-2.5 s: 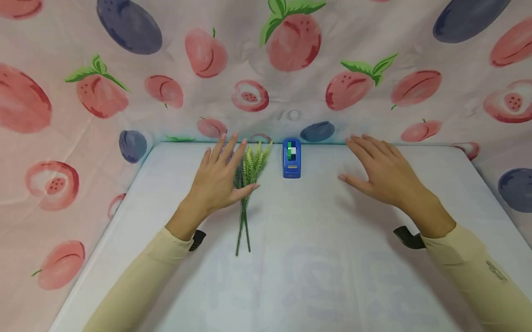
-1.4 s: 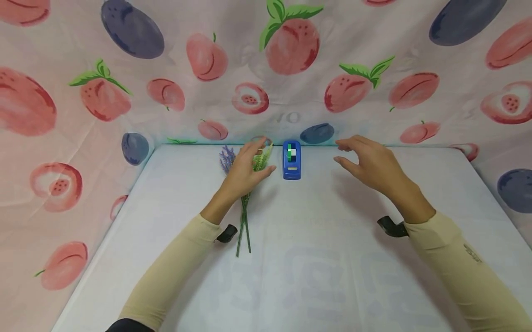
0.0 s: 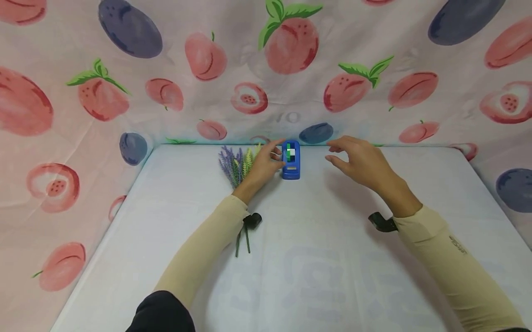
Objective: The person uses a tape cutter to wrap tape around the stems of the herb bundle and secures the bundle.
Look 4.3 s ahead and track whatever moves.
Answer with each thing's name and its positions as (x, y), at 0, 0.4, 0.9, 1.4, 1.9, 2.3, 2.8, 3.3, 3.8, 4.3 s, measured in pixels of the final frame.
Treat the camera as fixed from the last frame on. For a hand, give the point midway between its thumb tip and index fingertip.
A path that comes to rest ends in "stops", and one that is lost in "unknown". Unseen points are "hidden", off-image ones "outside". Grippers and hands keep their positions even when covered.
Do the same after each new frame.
right hand: (329, 153) (325, 153) (315, 151) (303, 149) (290, 150) (287, 152) (288, 153) stops

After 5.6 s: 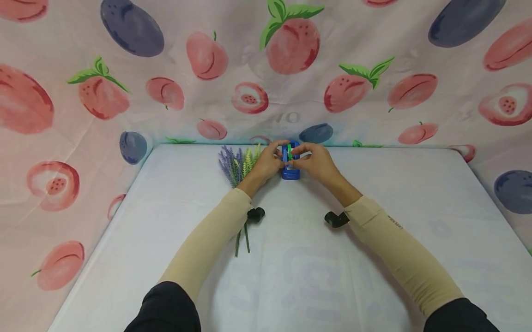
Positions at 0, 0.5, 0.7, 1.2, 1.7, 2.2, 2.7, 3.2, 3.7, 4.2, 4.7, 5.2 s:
strip of clear tape: (290, 157) (291, 160) (291, 160) (291, 162) (292, 163) (292, 165) (292, 167) (292, 170) (292, 171) (291, 173) (292, 175) (292, 179)
right hand: (292, 158) (292, 164) (293, 164) (294, 166) (294, 170) (295, 171) (294, 178) (294, 182) (294, 186) (294, 189) (293, 194) (294, 198)

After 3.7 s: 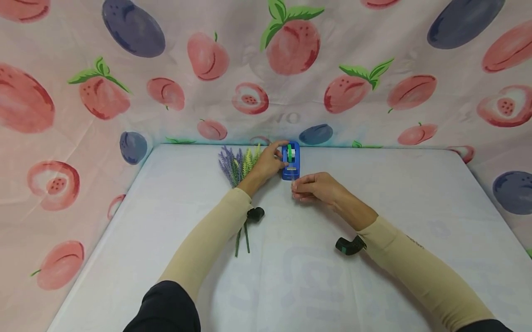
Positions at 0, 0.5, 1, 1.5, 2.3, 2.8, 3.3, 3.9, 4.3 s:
strip of clear tape: (292, 172) (291, 174) (292, 176) (292, 179) (291, 184) (291, 185) stops
left hand: (290, 153) (289, 153) (289, 153) (290, 153) (290, 153) (290, 153) (279, 151) (261, 176) (250, 196)
right hand: (294, 186) (293, 189) (293, 194) (294, 199) (292, 206) (293, 210) (291, 212) stops

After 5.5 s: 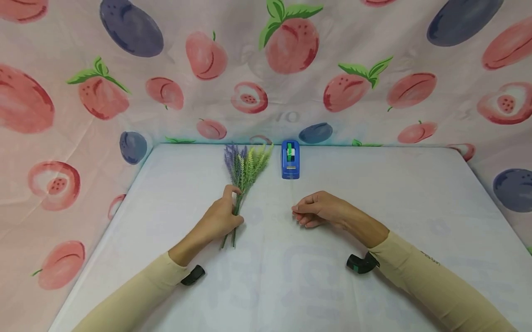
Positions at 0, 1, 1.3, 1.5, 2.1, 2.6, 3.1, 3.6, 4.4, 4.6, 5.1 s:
purple and green herb bundle: (242, 188) (246, 187) (252, 183) (262, 179) (291, 171) (311, 174) (317, 184) (321, 189) (322, 189) stops
left hand: (243, 203) (247, 217) (250, 220) (254, 219) (274, 204) (286, 194) (286, 200) stops

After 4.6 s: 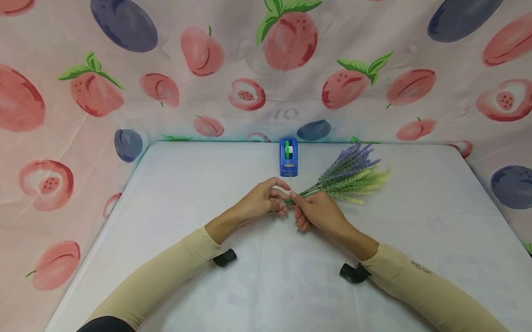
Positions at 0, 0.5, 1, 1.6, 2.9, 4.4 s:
purple and green herb bundle: (322, 186) (325, 188) (331, 191) (334, 195) (335, 194) (334, 185)
right hand: (295, 207) (298, 203) (296, 202) (300, 199) (299, 197) (298, 193)

